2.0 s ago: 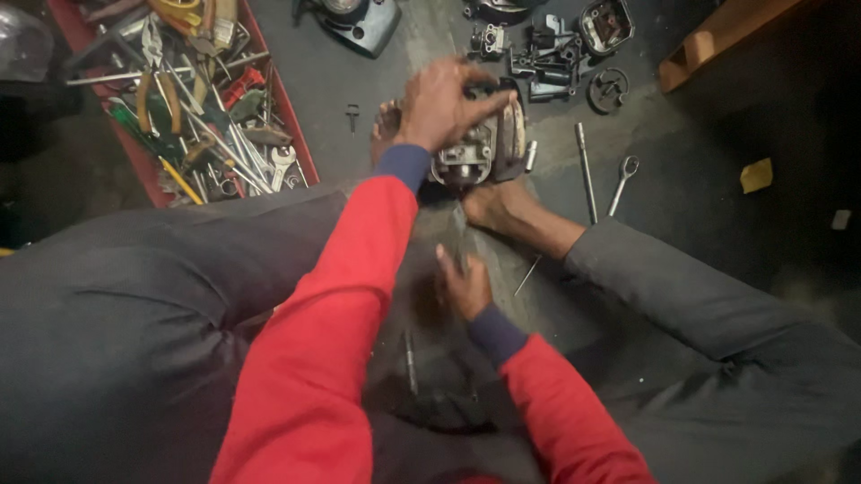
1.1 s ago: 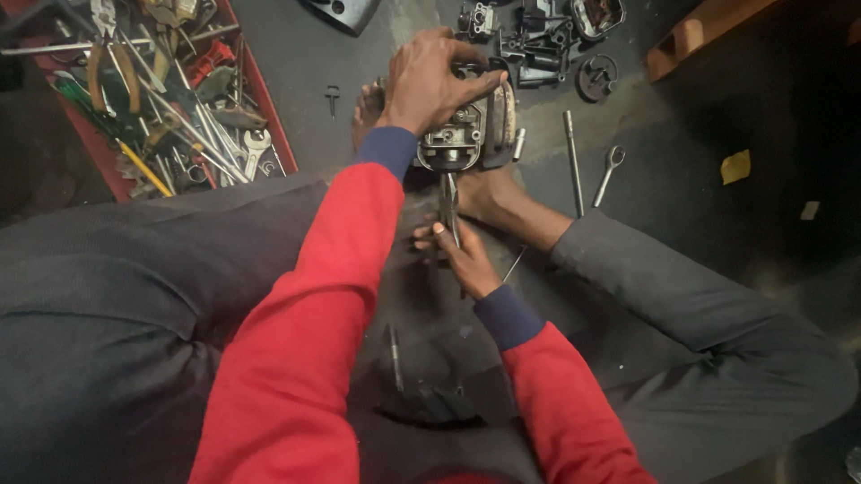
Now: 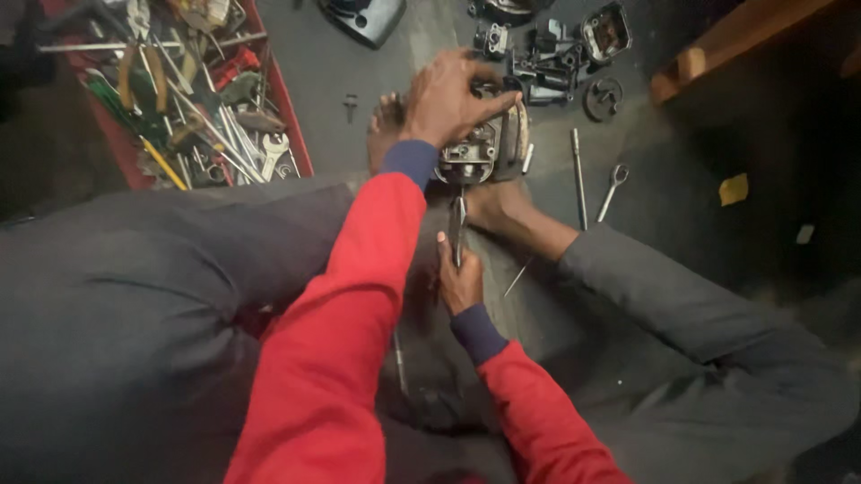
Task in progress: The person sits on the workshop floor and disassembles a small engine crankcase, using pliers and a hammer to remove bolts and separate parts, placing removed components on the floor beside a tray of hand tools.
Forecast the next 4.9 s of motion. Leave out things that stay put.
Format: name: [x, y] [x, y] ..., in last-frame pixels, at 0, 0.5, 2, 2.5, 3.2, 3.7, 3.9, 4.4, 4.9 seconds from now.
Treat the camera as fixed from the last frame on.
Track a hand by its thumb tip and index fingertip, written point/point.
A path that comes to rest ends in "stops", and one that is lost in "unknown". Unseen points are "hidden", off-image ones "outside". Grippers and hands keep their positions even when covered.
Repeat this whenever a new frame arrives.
steel pliers: [459, 234] [457, 235] [552, 58] [552, 62] [568, 173] stops
right hand: [441, 236]/[444, 266] [443, 240]/[449, 269] [548, 17]/[545, 36] [555, 33]/[549, 41] [559, 177]/[572, 140] [473, 202]/[476, 168] [469, 195]/[472, 170] [486, 212]/[476, 174] [476, 197]/[475, 181]

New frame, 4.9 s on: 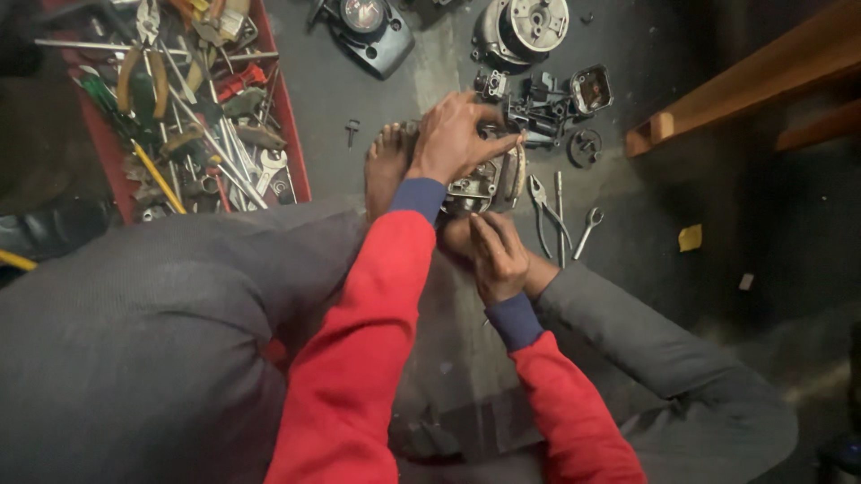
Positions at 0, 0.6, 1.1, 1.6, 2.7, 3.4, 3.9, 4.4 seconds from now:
left hand: [522, 141]/[501, 123] [525, 139]/[502, 115] [525, 141]/[501, 118] [520, 143]/[500, 122] [469, 202]/[449, 119] [460, 194]/[487, 129] stops
right hand: [474, 230]/[476, 216] [467, 223]/[475, 210] [467, 223]/[478, 209] [473, 219]/[483, 214] [461, 211]/[508, 190] [467, 211]/[509, 192] [473, 199]/[464, 197] [481, 189]/[473, 195]

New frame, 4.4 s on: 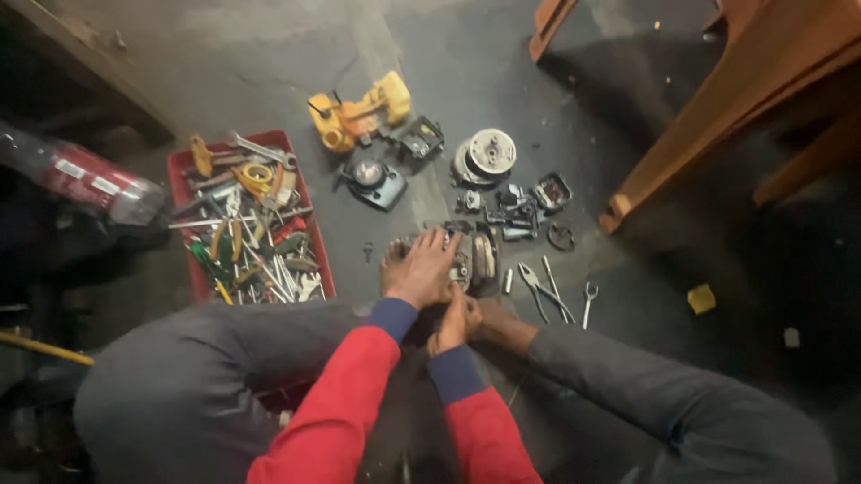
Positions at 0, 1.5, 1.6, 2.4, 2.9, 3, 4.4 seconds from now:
right hand: [459, 274]/[457, 280] [462, 279]/[454, 284] [461, 280]/[454, 285] [466, 281]/[456, 286] [466, 292]/[457, 289] [458, 294]/[452, 290] [451, 301]/[447, 303]

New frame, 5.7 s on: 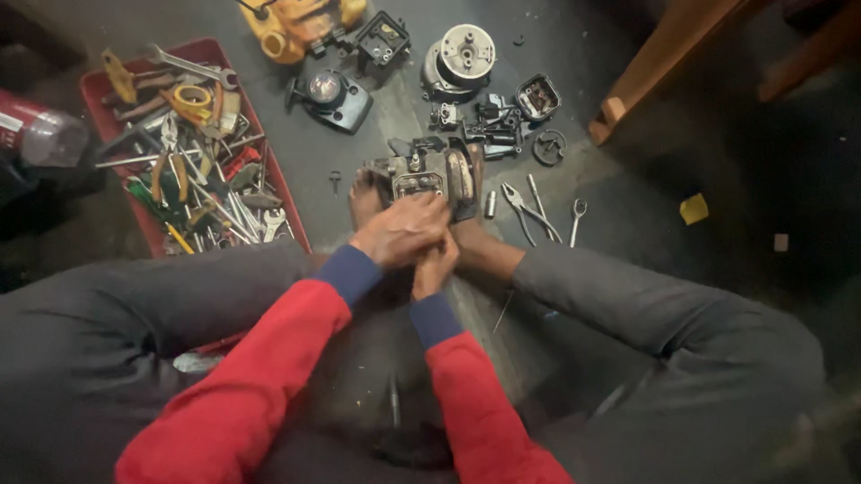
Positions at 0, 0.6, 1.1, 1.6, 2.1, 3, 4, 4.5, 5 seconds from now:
small engine crankcase: [428, 183] [433, 182] [432, 182] [431, 182] [431, 180] [428, 179] [389, 186] [397, 204] [397, 202]
small round metal engine part: hidden [469, 207] [568, 180] hidden hidden [570, 199] stops
left hand: [439, 247]/[441, 228] [439, 187]/[442, 167] [423, 230]/[430, 176] [423, 227]/[428, 165] [420, 222]/[446, 142] [442, 215]/[388, 127] [374, 214]/[347, 138] [356, 189]/[366, 149] [370, 179]/[355, 154]
right hand: [430, 223]/[432, 216] [489, 191]/[476, 190] [542, 175]/[560, 171] [557, 188]/[567, 181] [553, 184]/[567, 168] [446, 200]/[453, 151] [421, 198]/[445, 157] [398, 216]/[404, 210] [515, 246]/[522, 240]

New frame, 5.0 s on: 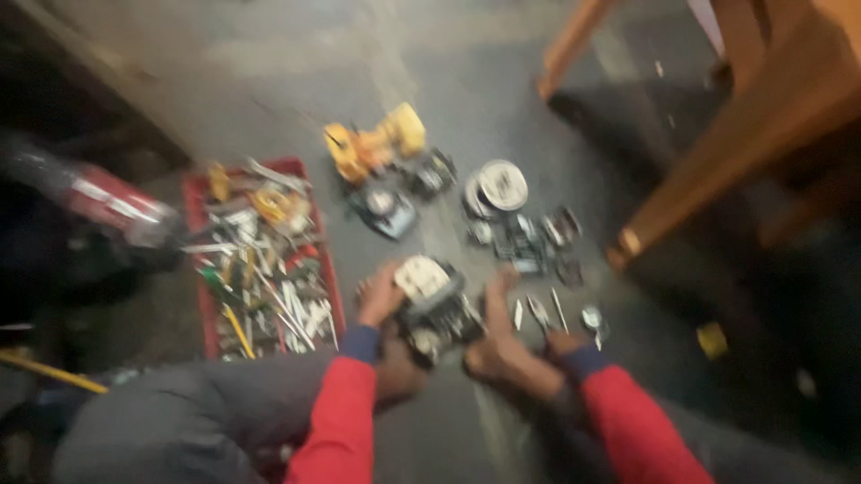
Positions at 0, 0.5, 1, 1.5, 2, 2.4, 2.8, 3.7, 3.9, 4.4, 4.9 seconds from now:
teal-handled screwdriver: hidden hidden hidden hidden [524, 293] [495, 301] [488, 305] [484, 282] [482, 280] [438, 277] [442, 281]
left hand: [412, 283]/[401, 259] [408, 274]/[409, 251] [408, 279]/[411, 251] [401, 272]/[400, 250] [417, 275]/[403, 258] [447, 312]/[416, 271] [456, 320]/[415, 275] [458, 320]/[421, 276] [458, 321]/[421, 277] [461, 305]/[426, 262] [463, 306]/[435, 266]
right hand: [539, 359]/[546, 352] [467, 284]/[477, 270] [513, 317]/[509, 295] [531, 301]/[526, 275] [532, 303]/[526, 280] [501, 302]/[498, 281] [488, 297]/[494, 284] [488, 282]/[493, 264] [487, 281]/[493, 264] [452, 299]/[431, 263] [434, 282]/[441, 276]

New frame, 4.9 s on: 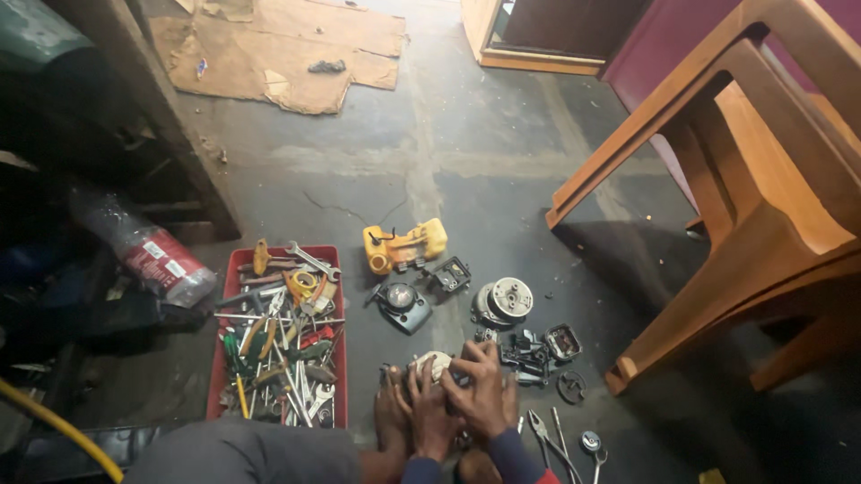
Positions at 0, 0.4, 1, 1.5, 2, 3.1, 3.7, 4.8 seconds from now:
left hand: [468, 409]/[446, 363] [476, 415]/[454, 360] [469, 378]/[466, 362] [477, 377]/[469, 369] [477, 371]/[471, 367] [476, 377]/[473, 368] [470, 374]/[465, 373] [474, 381]/[471, 370]
right hand: [446, 378]/[453, 373] [449, 384]/[446, 355] [469, 387]/[463, 354] [475, 382]/[462, 365] [466, 375]/[467, 342] [464, 396]/[456, 377] [454, 373]/[464, 352] [521, 411]/[516, 384]

